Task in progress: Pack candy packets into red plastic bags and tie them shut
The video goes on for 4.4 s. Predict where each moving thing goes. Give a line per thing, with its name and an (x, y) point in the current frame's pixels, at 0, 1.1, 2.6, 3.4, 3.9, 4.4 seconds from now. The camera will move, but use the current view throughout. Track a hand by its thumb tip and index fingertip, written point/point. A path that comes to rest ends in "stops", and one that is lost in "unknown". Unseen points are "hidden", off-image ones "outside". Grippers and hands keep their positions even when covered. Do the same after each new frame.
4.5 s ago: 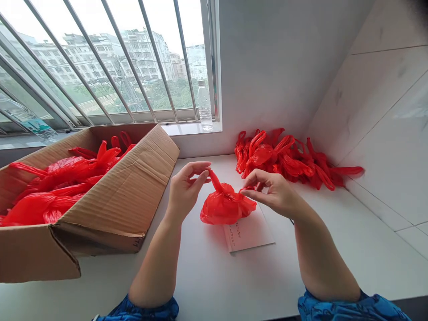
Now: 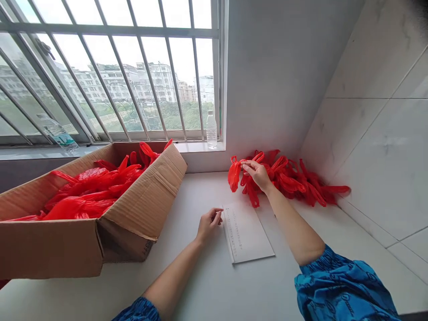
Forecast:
red plastic bag of candy: (246, 176) (239, 220) (240, 211) (256, 220) (259, 227) (247, 228)
left hand: (221, 212)/(224, 212) (243, 219)/(242, 202) (204, 196)/(206, 194) (239, 235)/(242, 241) (250, 247)/(233, 253) (236, 230)/(229, 243)
right hand: (244, 166)/(240, 164) (248, 212)/(246, 203) (279, 198)/(280, 202) (275, 194)/(272, 195) (283, 199)/(283, 185) (264, 234)/(257, 210)

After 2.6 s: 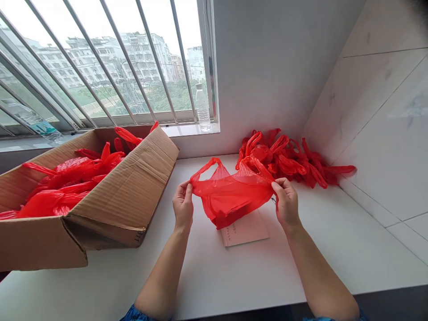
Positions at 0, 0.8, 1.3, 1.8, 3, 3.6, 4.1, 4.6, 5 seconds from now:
red plastic bag of candy: (231, 198) (248, 206) (251, 213) (239, 213) (237, 210) stops
left hand: (191, 185)/(194, 182) (225, 226)/(229, 231) (240, 233)/(223, 239) (227, 217)/(220, 230) (238, 221)/(231, 211) (229, 206)/(228, 205) (224, 199)/(227, 193) (223, 199)/(224, 196) (230, 202)/(230, 198)
right hand: (272, 184)/(273, 187) (268, 180)/(265, 181) (275, 185)/(277, 170) (256, 218)/(250, 196) (256, 203)/(250, 194) (254, 201)/(250, 194) (250, 201)/(249, 194) (243, 203)/(246, 191) (237, 206)/(235, 209)

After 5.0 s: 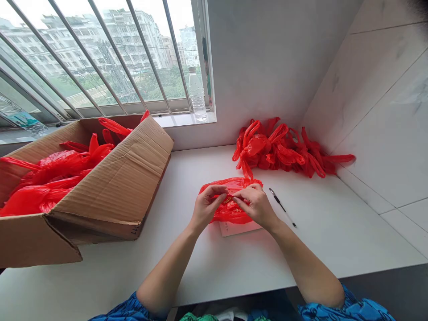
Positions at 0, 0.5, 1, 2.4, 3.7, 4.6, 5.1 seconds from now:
left hand: (226, 195)/(226, 190) (229, 199)/(225, 206) (229, 200)/(224, 207) (227, 201)/(230, 200) (224, 198)/(224, 199) (223, 194)/(226, 200) (228, 219)/(225, 220)

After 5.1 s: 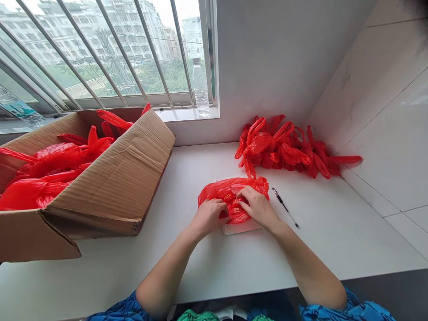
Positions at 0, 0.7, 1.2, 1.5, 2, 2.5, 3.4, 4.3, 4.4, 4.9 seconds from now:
left hand: (229, 217)/(227, 219) (233, 209)/(230, 204) (230, 201)/(230, 200) (228, 201)/(229, 202) (226, 196)/(225, 189) (228, 198)/(225, 192) (225, 196)/(227, 196) (228, 197)/(227, 194) (227, 197)/(226, 194) (211, 190)/(207, 183)
right hand: (241, 201)/(237, 201) (241, 203)/(235, 201) (234, 203)/(230, 197) (237, 201)/(233, 198) (236, 203)/(233, 202) (237, 194)/(237, 198) (232, 202)/(230, 203) (238, 192)/(237, 197) stops

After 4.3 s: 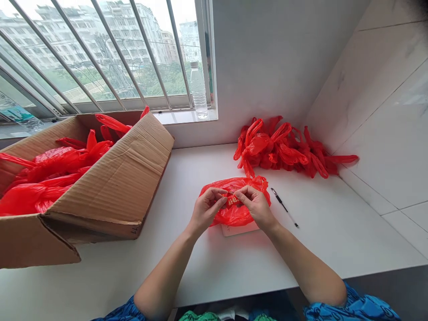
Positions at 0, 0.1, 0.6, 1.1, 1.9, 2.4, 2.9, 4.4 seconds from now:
red plastic bag of candy: (233, 202) (234, 202) (229, 202) (228, 201) (232, 202) (239, 207) (233, 240) (229, 207)
left hand: (227, 198)/(226, 195) (226, 198)/(225, 195) (210, 192)/(207, 185) (199, 202)/(201, 181) (199, 216)/(197, 200) (181, 191)/(176, 179) (235, 179)/(240, 167) (227, 176)/(232, 169)
right hand: (237, 193)/(237, 198) (236, 193)/(237, 198) (239, 192)/(233, 196) (250, 192)/(248, 187) (259, 184)/(264, 176) (280, 169)/(281, 172) unknown

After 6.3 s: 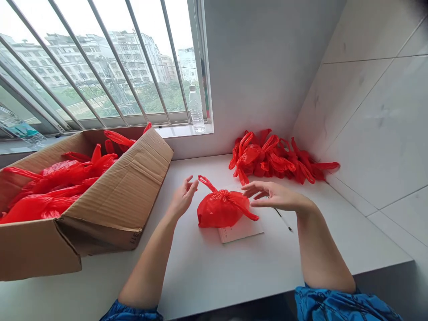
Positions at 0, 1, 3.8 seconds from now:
red plastic bag of candy: (221, 209) (225, 217) hidden
left hand: (197, 182)/(195, 179) (223, 210)/(221, 198) unknown
right hand: (252, 207)/(244, 196) (223, 219)/(222, 198) (232, 207)/(236, 213)

